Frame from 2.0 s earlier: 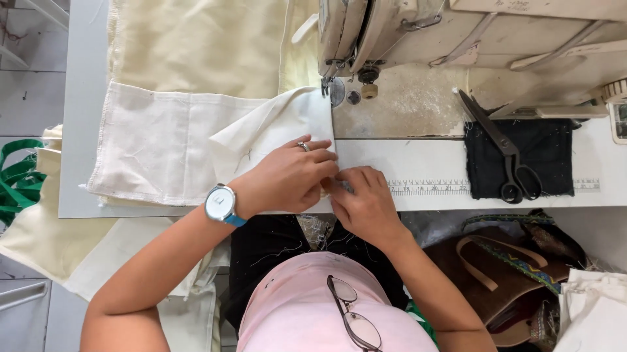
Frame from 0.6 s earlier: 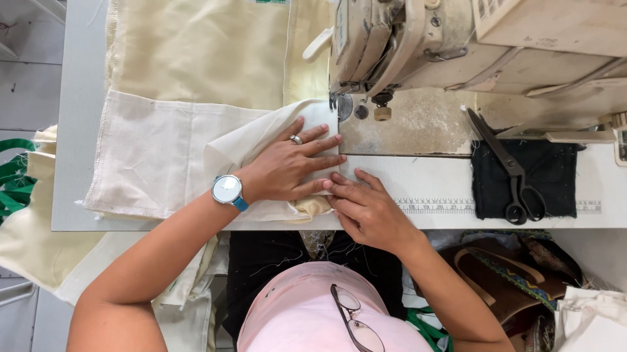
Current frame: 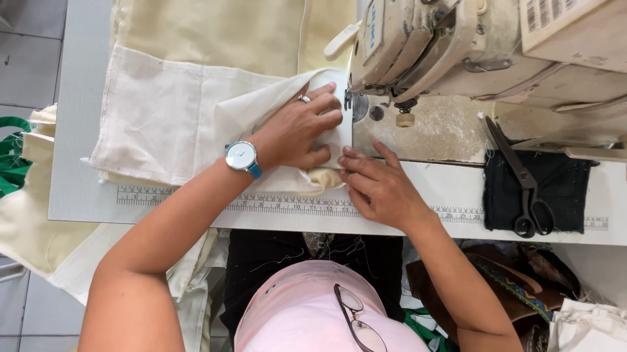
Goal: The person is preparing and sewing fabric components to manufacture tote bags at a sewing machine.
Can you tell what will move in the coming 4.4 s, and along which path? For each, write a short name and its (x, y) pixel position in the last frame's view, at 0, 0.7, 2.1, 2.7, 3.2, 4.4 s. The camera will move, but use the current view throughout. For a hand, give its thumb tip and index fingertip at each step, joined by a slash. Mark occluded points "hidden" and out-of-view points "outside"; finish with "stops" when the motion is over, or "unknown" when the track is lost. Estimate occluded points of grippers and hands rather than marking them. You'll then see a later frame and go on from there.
cream and white tote bag with green handles: (225, 59) (233, 35) (228, 31) (228, 22) (229, 8) (228, 12)
left hand: (328, 150)/(335, 125) (343, 154)/(340, 148) (321, 152)/(336, 145) (330, 134)/(332, 124) (329, 122)/(321, 118) (333, 128)/(323, 115)
right hand: (344, 184)/(341, 180) (345, 159)/(344, 153) (348, 150)/(348, 150) (352, 135)/(349, 132) (568, 149)/(575, 142) unknown

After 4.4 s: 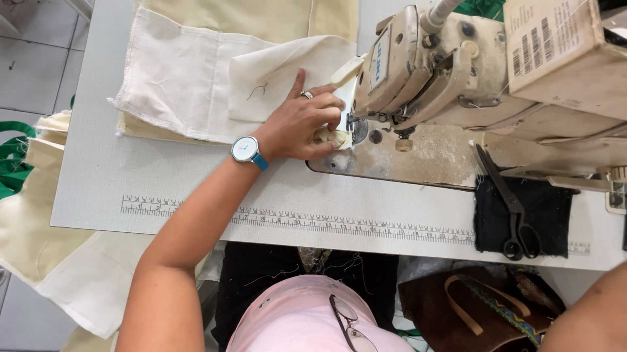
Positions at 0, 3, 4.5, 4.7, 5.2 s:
cream and white tote bag with green handles: (245, 34) (164, 85) (164, 85) (164, 85) (164, 77)

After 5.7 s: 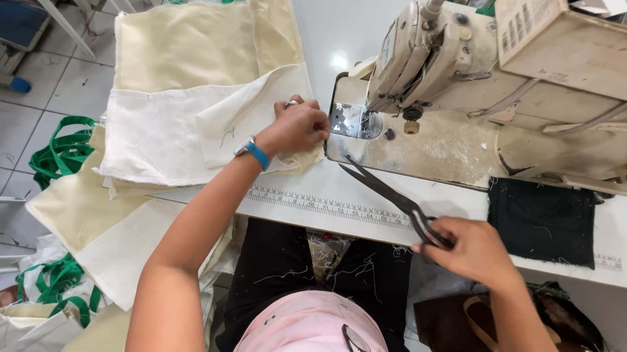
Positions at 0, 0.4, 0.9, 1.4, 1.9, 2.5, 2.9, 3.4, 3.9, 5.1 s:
cream and white tote bag with green handles: (211, 83) (210, 87) (213, 86) (212, 84) (160, 73) (174, 182) (176, 190) (175, 191) (173, 191) (169, 193)
large black metal scissors: (404, 203) (372, 176) (373, 193) (348, 191) (351, 201) (368, 230) (350, 242) (297, 250) (304, 246) (292, 241)
left hand: (325, 137)/(323, 137) (326, 128)/(323, 128) (309, 128)/(319, 127) (310, 124)/(311, 124) (264, 94)/(266, 93) (266, 239)/(274, 237) (287, 169)/(272, 165) (262, 169)/(262, 176) (252, 161)/(257, 176) (262, 169)/(258, 180)
right hand: (423, 249)/(430, 240) (393, 217)/(395, 208) (406, 215)/(397, 236) (372, 206)/(364, 226) (373, 225)/(370, 237) (384, 264)/(384, 271) (365, 281)/(366, 288) (330, 277)/(323, 291) (332, 286)/(328, 289) (328, 265)/(320, 281)

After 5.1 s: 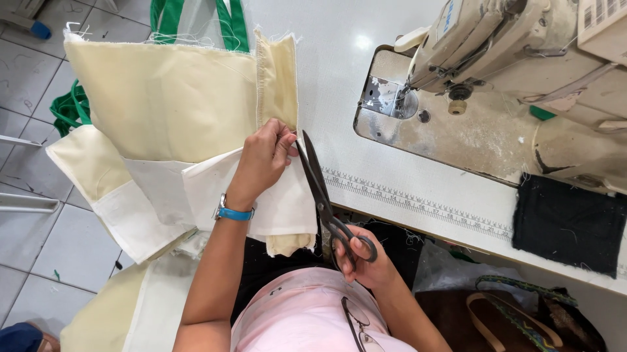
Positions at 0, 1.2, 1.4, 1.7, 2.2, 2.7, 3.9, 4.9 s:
cream and white tote bag with green handles: (194, 149) (236, 54) (236, 54) (236, 54) (236, 54) (237, 55) (262, 72) (267, 70)
large black metal scissors: (324, 207) (565, 206) (564, 205) (563, 203) (561, 203) (562, 195) stops
left hand: (296, 133)/(289, 144) (391, 116)/(372, 100) (399, 113)/(389, 106) (396, 108)/(391, 110) (393, 86)/(388, 81) (236, 91)/(226, 89) (330, 167)/(334, 152) (290, 175)/(310, 158)
right hand: (351, 238)/(339, 253) (579, 244)/(577, 233) (584, 242)/(580, 233) (574, 238)/(575, 233) (574, 237)/(580, 236) (519, 206)/(525, 197) (297, 177)/(305, 160) (301, 188)/(296, 164)

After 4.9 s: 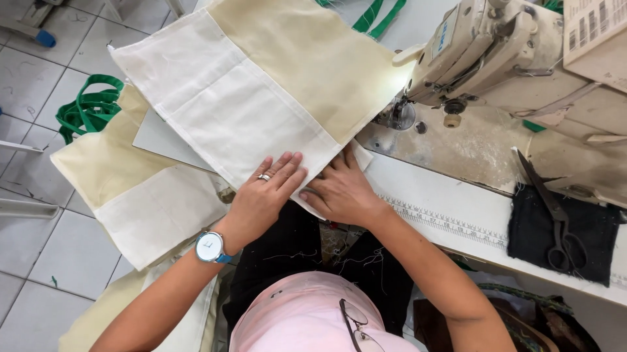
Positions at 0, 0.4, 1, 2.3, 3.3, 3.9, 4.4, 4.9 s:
cream and white tote bag with green handles: (265, 83) (269, 81) (270, 85) (275, 79) (276, 82) (277, 81) (280, 82) (281, 88)
left hand: (287, 186)/(306, 169) (306, 185)/(316, 172) (290, 192)/(307, 178) (292, 187)/(298, 179) (289, 208)/(288, 212) (291, 208)/(288, 211) (298, 200)/(290, 208) (311, 224)/(308, 212)
right hand: (297, 198)/(292, 175) (289, 194)/(290, 173) (323, 194)/(321, 183) (347, 156)/(335, 137) (343, 156)/(334, 145) (344, 158)/(337, 145) (348, 173)/(347, 157) (344, 174)/(346, 159)

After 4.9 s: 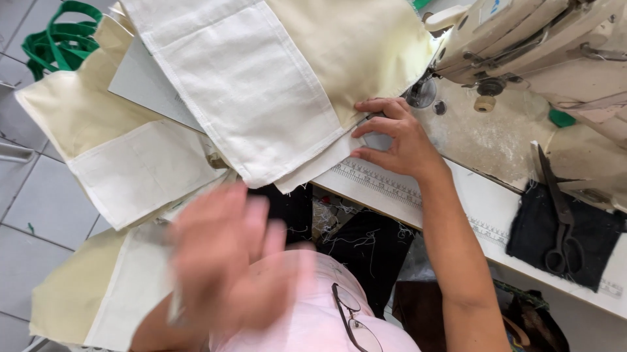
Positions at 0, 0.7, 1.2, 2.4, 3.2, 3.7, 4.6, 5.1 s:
cream and white tote bag with green handles: (289, 44) (280, 26) (279, 27) (275, 27) (276, 30) (291, 54) (292, 52) (283, 51)
left hand: (313, 212)/(311, 197) (379, 285)/(393, 273) (328, 144)/(334, 116) (315, 132)/(328, 129) (340, 174)/(327, 132) (312, 188)/(315, 154) (313, 182)/(307, 170) (321, 153)/(313, 154)
right hand: (350, 153)/(355, 137) (352, 136)/(357, 133) (346, 145)/(342, 146) (297, 177)/(304, 153) (342, 165)/(338, 159) (353, 151)/(350, 138) (348, 149)/(348, 141) (346, 150)/(345, 140)

